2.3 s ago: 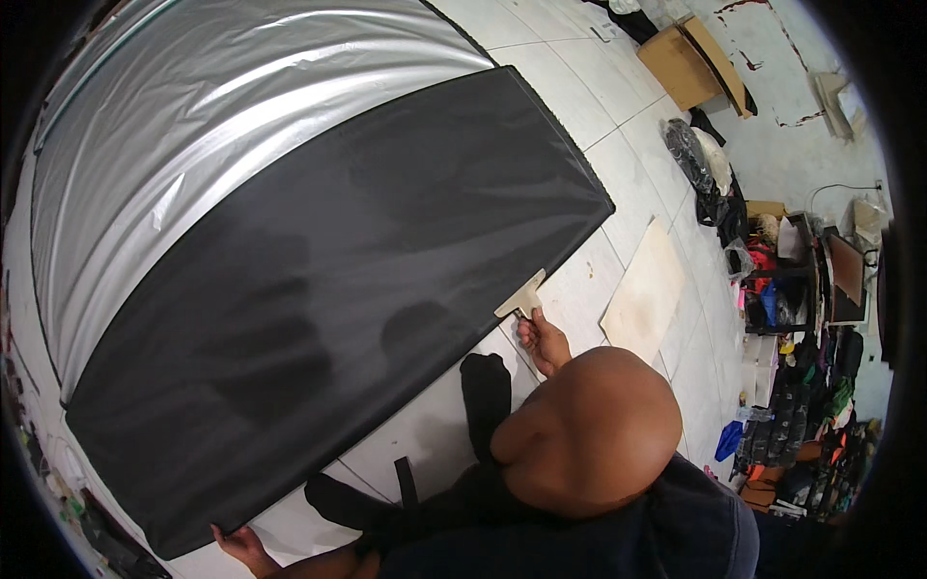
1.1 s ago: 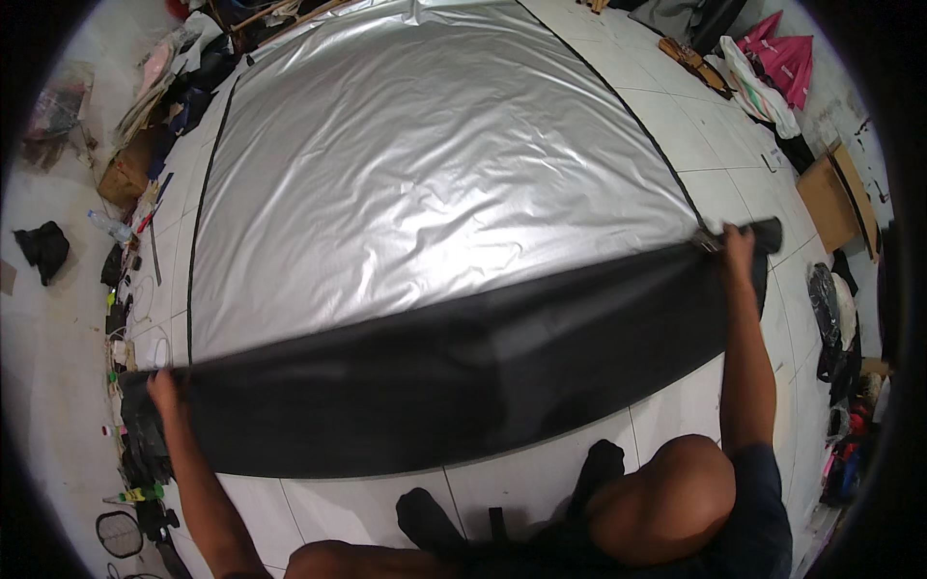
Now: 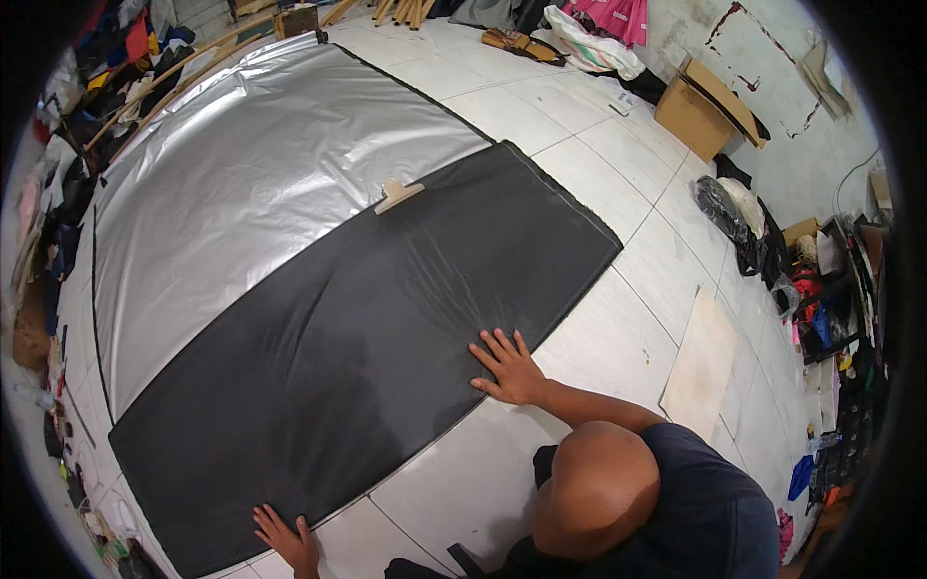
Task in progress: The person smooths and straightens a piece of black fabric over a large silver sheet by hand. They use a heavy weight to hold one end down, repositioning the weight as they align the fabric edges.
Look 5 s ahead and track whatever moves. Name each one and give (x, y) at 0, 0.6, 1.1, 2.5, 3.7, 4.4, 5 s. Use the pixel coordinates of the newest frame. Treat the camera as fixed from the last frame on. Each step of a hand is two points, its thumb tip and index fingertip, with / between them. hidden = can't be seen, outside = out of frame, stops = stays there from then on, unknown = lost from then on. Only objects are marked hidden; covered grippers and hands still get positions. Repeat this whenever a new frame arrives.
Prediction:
black fabric with silver backing: (362, 333) (304, 366) (313, 418) (398, 370) (368, 391) (396, 380) (399, 373)
large metal bulldog clip: (397, 195) (397, 195) (397, 195) (397, 195) (400, 201) (593, 403) (562, 379)
left hand: (297, 520)/(264, 510) (229, 533)/(231, 526) outside/(252, 573) (342, 540)/(306, 535) (351, 542)/(304, 535) outside outside/(275, 575)
right hand: (476, 382)/(475, 345) (556, 304)/(544, 305) (589, 311)/(588, 314) (485, 425)/(473, 390) (425, 166)/(428, 183) (616, 399)/(611, 403) (579, 378)/(570, 390)

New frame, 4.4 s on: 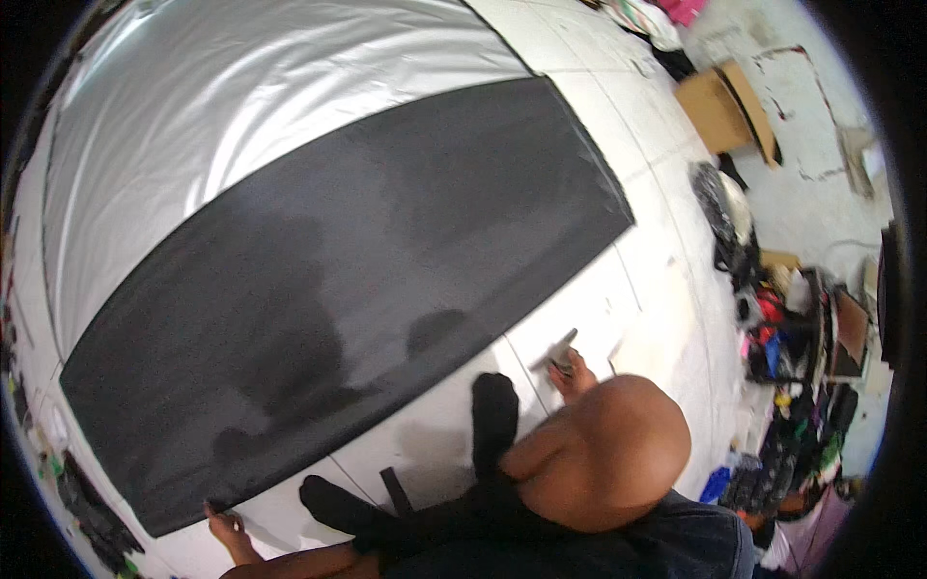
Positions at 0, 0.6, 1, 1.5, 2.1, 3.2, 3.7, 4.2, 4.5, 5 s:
black fabric with silver backing: (348, 275) (352, 267) (321, 275) (335, 365) (295, 267) (339, 235) (308, 255) (332, 269) (370, 252) (427, 237)
large metal bulldog clip: (556, 352) (538, 318) (536, 318) (637, 321) (406, 66) stops
left hand: (203, 499)/(217, 501) (193, 496)/(197, 483) (178, 500)/(178, 487) (149, 555)/(139, 550) (239, 452)/(199, 436) (187, 465)/(184, 480) (162, 475)/(162, 457) (157, 475)/(163, 469) (234, 442)/(202, 429) (253, 438)/(209, 418)
right hand: (574, 354)/(567, 355) (546, 321)/(531, 330) (569, 267)/(563, 270) (660, 250)/(669, 235) (453, 330)/(452, 292) (514, 284)/(538, 277) (562, 244)/(551, 239) (607, 294)/(608, 285) (471, 315)/(480, 276) (634, 240)/(652, 246)

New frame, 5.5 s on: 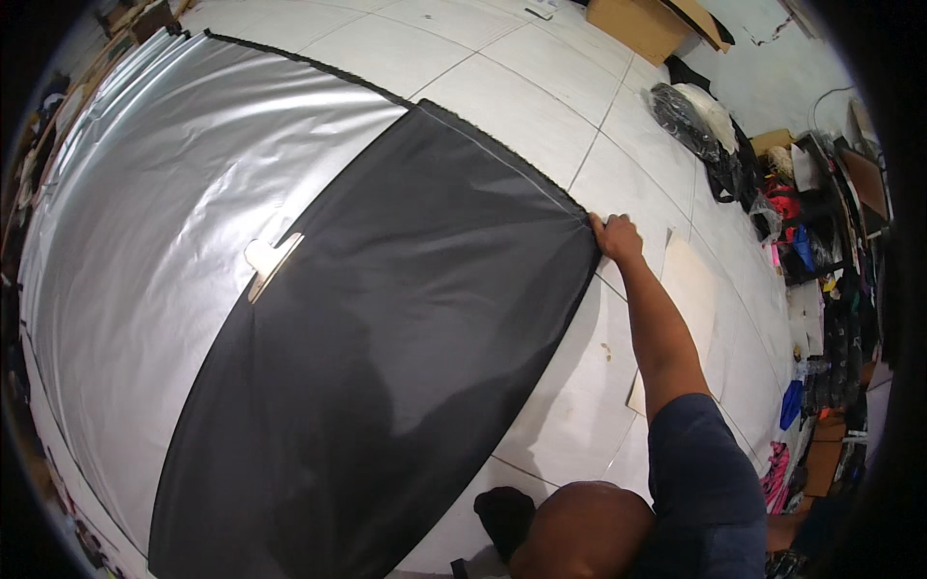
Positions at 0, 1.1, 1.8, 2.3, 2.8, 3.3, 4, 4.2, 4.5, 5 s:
black fabric with silver backing: (369, 355) (278, 483) (285, 453) (326, 441) (299, 440) (337, 550) (256, 434) (249, 400) (243, 387) (265, 411)
large metal bulldog clip: (271, 262) (337, 231) (590, 416) (515, 463) (518, 447) (601, 481) (136, 366) stops
left hand: outside outside outside outside outside outside outside (280, 578)/(252, 574) (257, 570)/(228, 567) outside
right hand: (593, 216)/(610, 222) (361, 146)/(354, 162) (617, 369)/(609, 384) (545, 424)/(540, 435) (551, 345)/(543, 349) (653, 317)/(644, 295) (420, 480)/(399, 447) (381, 463)/(361, 425) (361, 413)/(349, 362) (436, 437)/(442, 389)

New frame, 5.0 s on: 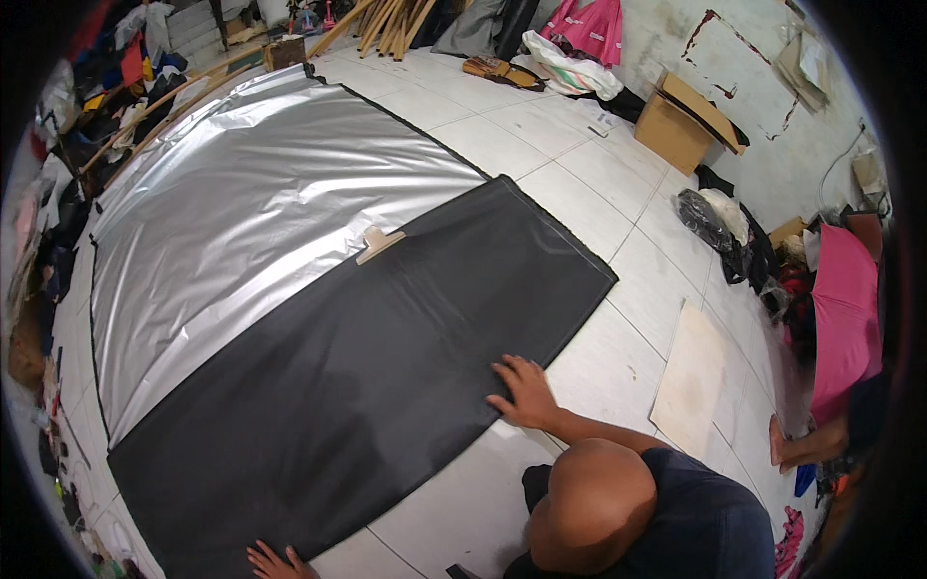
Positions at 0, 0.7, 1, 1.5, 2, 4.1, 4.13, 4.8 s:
black fabric with silver backing: (355, 369) (319, 406) (326, 448) (293, 471) (352, 431) (339, 441) stops
beige rectangular cardboard template: (691, 379) hidden hidden hidden hidden (269, 463) (269, 464) (286, 494)
left hand: (289, 552)/(256, 550) (228, 574)/(225, 566) outside outside outside (325, 535)/(318, 520) (325, 536)/(316, 524) (344, 578)/outside
right hand: (495, 397)/(504, 364) (551, 329)/(539, 329) (590, 342)/(582, 344) (574, 361)/(580, 338) (611, 401)/(613, 373) (373, 551)/(352, 537) (391, 554)/(370, 543) (424, 526)/(388, 521)

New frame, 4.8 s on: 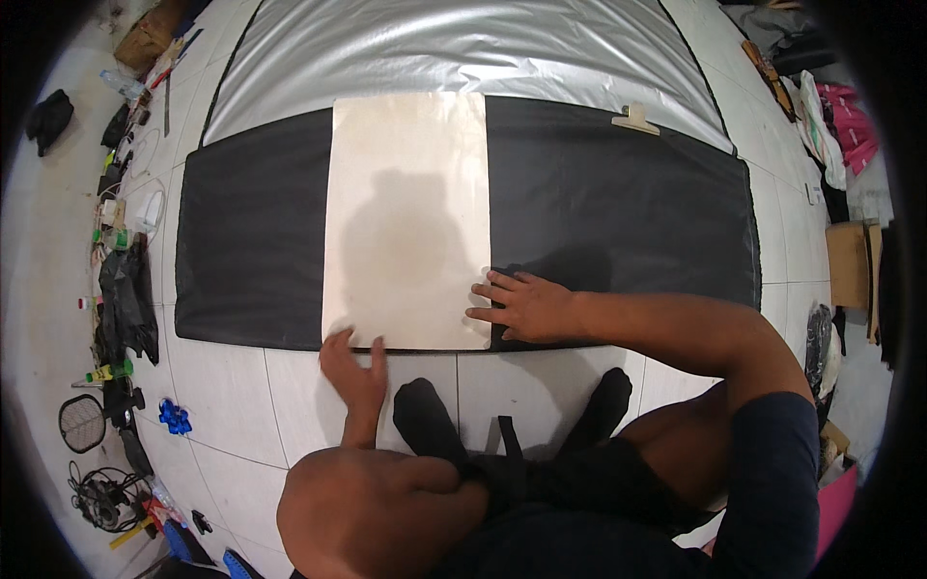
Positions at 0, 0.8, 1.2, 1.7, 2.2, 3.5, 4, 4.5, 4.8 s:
large metal bulldog clip: (636, 120) (636, 120) (636, 120) (636, 120) (611, 121) (687, 352) (659, 357) (656, 329) (657, 334)
beige rectangular cardboard template: (407, 221) (406, 218) (407, 230) (408, 212) (408, 212) (408, 212) (396, 218) (337, 225) (341, 229)
left hand: (382, 341)/(351, 326) (421, 351)/(387, 317) (421, 360)/(386, 329) (413, 353)/(378, 316) (410, 353)/(372, 315) (412, 347)/(380, 311) (332, 314)/(301, 303) (291, 325)/(269, 316) (303, 358)/(279, 323)
right hand: (507, 337)/(479, 310) (384, 156)/(379, 116) unknown

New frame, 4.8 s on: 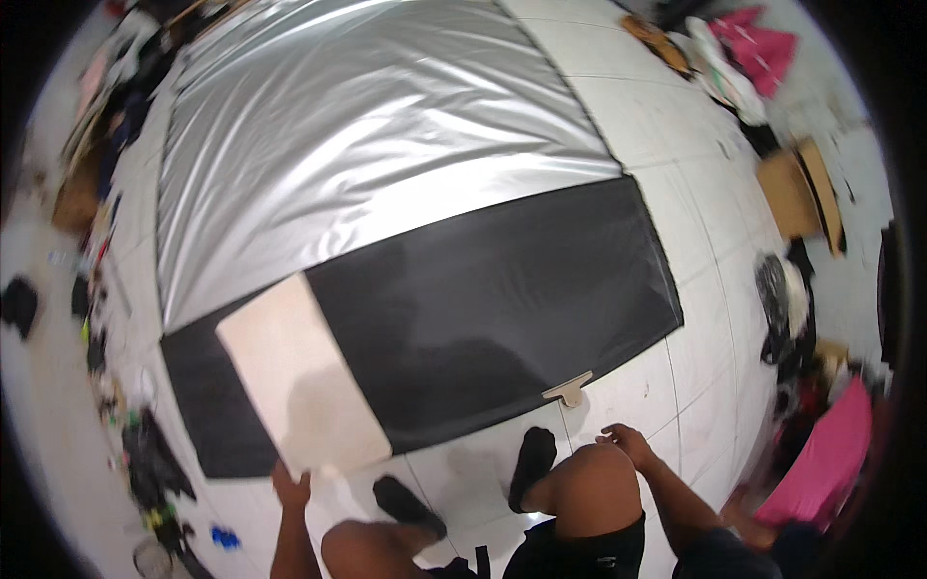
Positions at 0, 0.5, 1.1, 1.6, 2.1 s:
beige rectangular cardboard template: (301, 379) (306, 383) (296, 399) stops
left hand: (308, 476)/(283, 458) (380, 441)/(344, 441) (395, 524)/(386, 516) outside (513, 552)/(472, 535)
right hand: (600, 443)/(605, 437) (670, 527)/(672, 524) (673, 535)/(668, 535) outside (743, 521)/(735, 522)

